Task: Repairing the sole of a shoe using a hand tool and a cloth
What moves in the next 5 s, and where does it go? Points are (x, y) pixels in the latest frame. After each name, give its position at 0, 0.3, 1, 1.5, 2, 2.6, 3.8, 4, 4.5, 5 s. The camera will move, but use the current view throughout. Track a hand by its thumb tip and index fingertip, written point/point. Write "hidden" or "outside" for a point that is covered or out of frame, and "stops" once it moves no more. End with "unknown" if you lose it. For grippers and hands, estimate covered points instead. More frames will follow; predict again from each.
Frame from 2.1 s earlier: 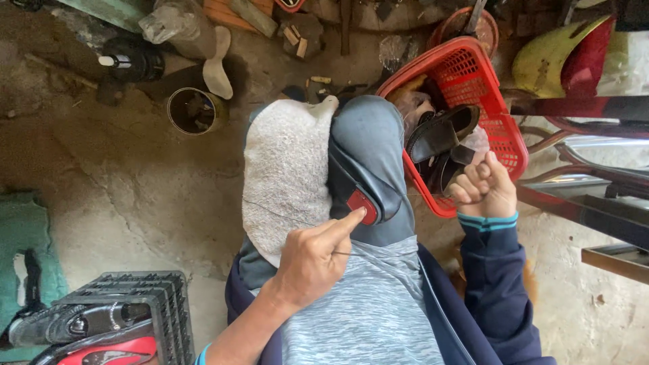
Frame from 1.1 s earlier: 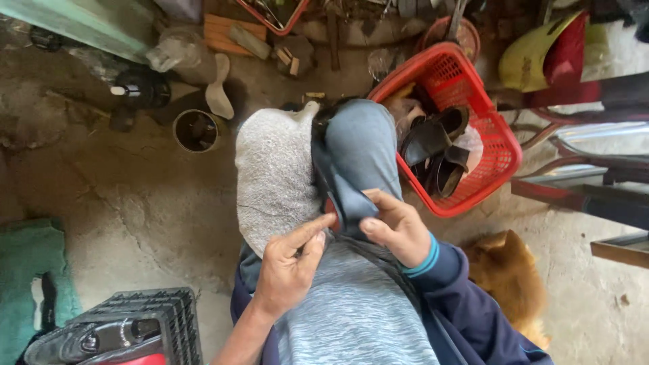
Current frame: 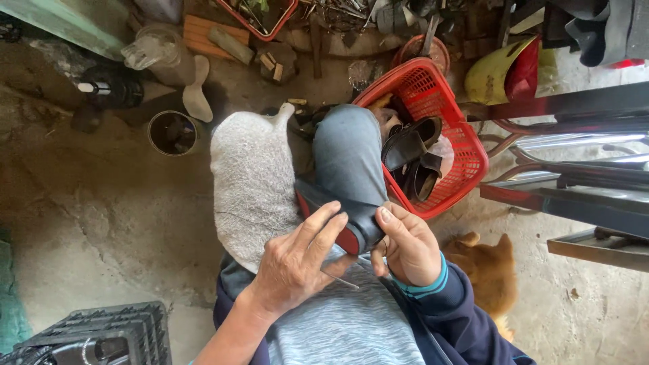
black shoe with red sole pads: (342, 216) (340, 227) (347, 197) (345, 194) (342, 193) (341, 194) (308, 184) (303, 184) (306, 175) (302, 172)
thin metal stitching awl: (343, 281) (345, 288) (298, 207) (362, 220) (365, 201) (368, 210) (286, 236) (276, 239) (284, 230) (282, 224)
left hand: (353, 249)/(343, 215) (348, 256)/(343, 222) (290, 226)/(292, 209) (336, 250)/(346, 220) (342, 235)/(356, 207) (343, 240)/(358, 214) (259, 267)/(276, 241) (250, 268)/(266, 242) (259, 261)/(280, 230) (257, 249)/(282, 222)
right hand: (381, 212)/(375, 227) (375, 222)/(376, 243) (416, 191)/(395, 199) (410, 196)/(392, 208) (407, 188)/(371, 201) (393, 204)/(379, 202) (311, 234)/(302, 212) (299, 241)/(287, 211) (297, 237)/(291, 218) (295, 233)/(288, 215)

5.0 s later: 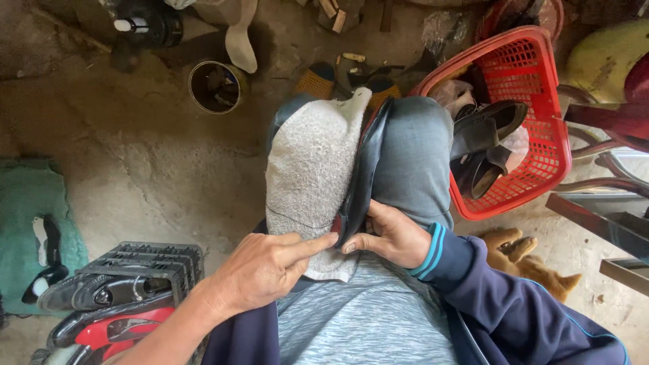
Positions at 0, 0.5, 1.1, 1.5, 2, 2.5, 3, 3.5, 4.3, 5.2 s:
black shoe with red sole pads: (362, 177) (361, 173) (349, 195) (349, 195) (349, 195) (353, 197) (358, 189) (370, 196) (360, 198) (389, 209)
thin metal stitching awl: (334, 236) (325, 242) (313, 249) (317, 251) (311, 246) (320, 247) (330, 235) (338, 231) hidden hidden
thin dark sewing thread: (299, 221) hidden hidden hidden (384, 298) (362, 237) (370, 218) (375, 217) (361, 219) (438, 207)
left hand: (304, 259)/(334, 236) (313, 252)/(332, 232) (299, 264)/(311, 248) (304, 266)/(316, 250) (301, 262)/(307, 243) (305, 266)/(317, 245) (313, 253)/(321, 235) (342, 246)/(330, 234) (327, 255)/(273, 255) (346, 256)/(307, 261)
right hand: (346, 249)/(340, 226) (342, 248)/(338, 222) (517, 223)/(525, 216) (380, 247)/(381, 235) (448, 313)/(432, 308) (348, 235)/(341, 231) (376, 229)/(360, 221) (386, 233)/(376, 234) (371, 230)/(363, 220) (511, 177)/(508, 198)

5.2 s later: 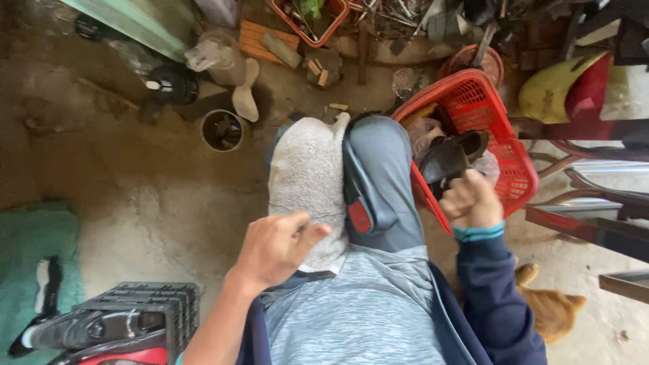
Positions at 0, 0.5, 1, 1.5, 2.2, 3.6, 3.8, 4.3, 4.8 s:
thin metal stitching awl: hidden hidden (334, 247) (344, 237) (320, 214) (349, 197) (349, 192) hidden hidden
thin dark sewing thread: (416, 208) (309, 216) (305, 221) (311, 217) (318, 215) (353, 202) (354, 199) (330, 225) (368, 217)
left hand: (327, 230)/(296, 247) (324, 239)/(318, 234) (349, 247)/(349, 251) (346, 240)/(333, 262) (346, 199)/(337, 198) (347, 202)/(352, 193) (348, 200)/(349, 195) (286, 279)/(276, 289) (106, 273)/(110, 279)
right hand: (473, 174)/(475, 194) (461, 193)/(483, 177) (351, 238)/(350, 205) (353, 238)/(357, 200) (358, 236)/(374, 187) (354, 235)/(368, 187) (354, 236)/(368, 188) (350, 239)/(364, 193) (391, 235)/(392, 230)

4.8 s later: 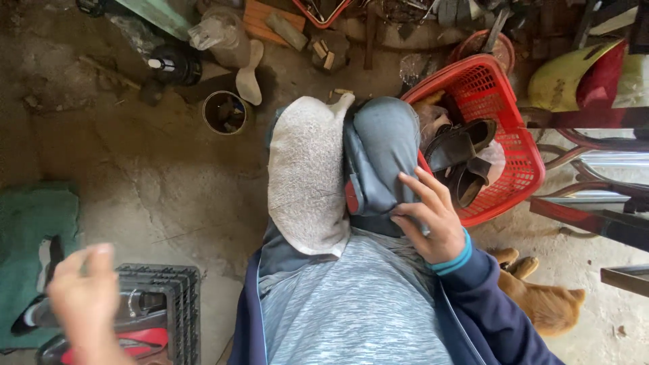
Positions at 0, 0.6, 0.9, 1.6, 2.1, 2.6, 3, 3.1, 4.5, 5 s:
black shoe with red sole pads: (365, 174) (365, 174) (373, 168) (374, 170) (365, 206) (395, 219) (391, 222) (389, 223) (379, 192) (339, 162)
thin metal stitching awl: hidden (348, 222) (357, 221) hidden hidden hidden hidden hidden (397, 230) (309, 200)
thin dark sewing thread: (379, 194) (412, 190) (433, 193) hidden hidden (320, 208) (320, 208) (320, 208) (320, 208) hidden
left hand: (106, 248)/(110, 255) (349, 216)/(357, 213) (358, 215)/(379, 203) (339, 215)/(354, 203) (364, 250)/(349, 200) (394, 240)/(379, 197) (386, 246)/(381, 206) (381, 246)/(382, 208) (362, 261)/(381, 233) (284, 225)/(300, 212)
right hand: (396, 216)/(397, 211) (474, 155)/(465, 168) (504, 159)/(495, 168) (463, 185)/(446, 187) (395, 197)/(387, 211) (412, 200)/(397, 214) (418, 214)/(409, 228) (421, 217)/(412, 231) (430, 215)/(406, 190) (332, 199)/(330, 183)

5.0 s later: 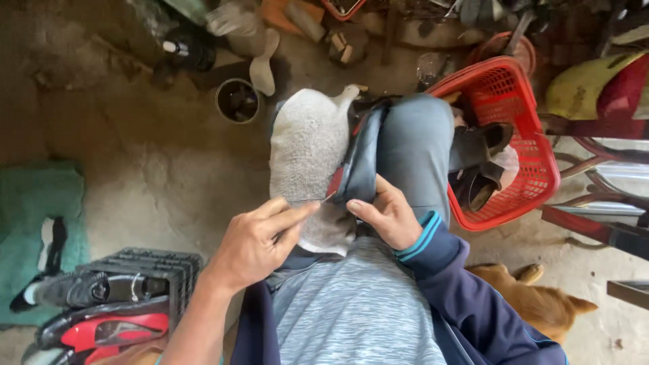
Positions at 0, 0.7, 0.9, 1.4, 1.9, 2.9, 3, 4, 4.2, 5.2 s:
black shoe with red sole pads: (359, 162) (359, 146) (360, 141) (356, 134) (359, 137) (350, 165) (350, 165) (362, 163) (365, 164) (358, 167)
thin metal stitching awl: (327, 199) (330, 190) (331, 187) hidden hidden (300, 206) (305, 206) (322, 195) (322, 198) hidden
left hand: (299, 223)/(317, 211) (296, 206)/(327, 196) (298, 203)/(328, 191) (301, 206)/(330, 185) (309, 202)/(331, 183) (289, 222)/(299, 205) (294, 222)/(303, 205) (305, 212)/(319, 195) (308, 212)/(320, 194) (315, 201)/(305, 196)
right hand: (348, 199)/(347, 182) (342, 204)/(341, 183) (341, 203)/(340, 182) (340, 197)/(339, 180) (344, 198)/(344, 177) (393, 226)/(387, 221) (431, 246)/(421, 249) (343, 196)/(339, 194) (349, 199)/(339, 192) (361, 196)/(355, 193)

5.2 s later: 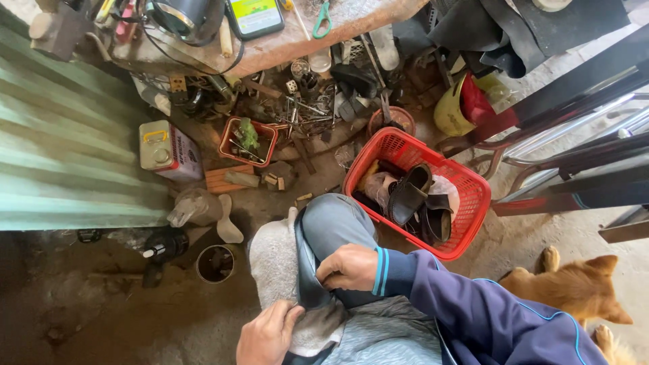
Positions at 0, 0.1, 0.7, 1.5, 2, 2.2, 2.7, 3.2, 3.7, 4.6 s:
black shoe with red sole pads: (309, 269) (309, 269) (308, 265) (331, 253) (326, 259) (321, 255) (319, 257) (323, 261) (324, 261) (326, 255)
thin metal stitching awl: hidden hidden hidden hidden (330, 290) (328, 292) (325, 310) (327, 279) (326, 272) (324, 261)
thin dark sewing thread: hidden hidden (316, 284) (396, 231) (363, 259) (346, 273) (292, 319) hidden hidden (322, 266)
left hand: (300, 311)/(291, 312) (299, 311)/(287, 313) (288, 315)/(255, 338) (313, 297)/(307, 319) (335, 299)/(328, 288) (332, 305)/(334, 305) (330, 324)/(325, 350) (315, 274)/(313, 258) (314, 302)/(318, 298) (321, 265)/(314, 260)
right hand: (326, 288)/(322, 288) (325, 288)/(320, 288) (318, 282)/(314, 280) (426, 215)/(414, 213) (349, 290)/(340, 256) (332, 298)/(317, 267) (328, 297)/(315, 265) (335, 294)/(332, 251) (333, 292)/(325, 252) (338, 285)/(332, 240)

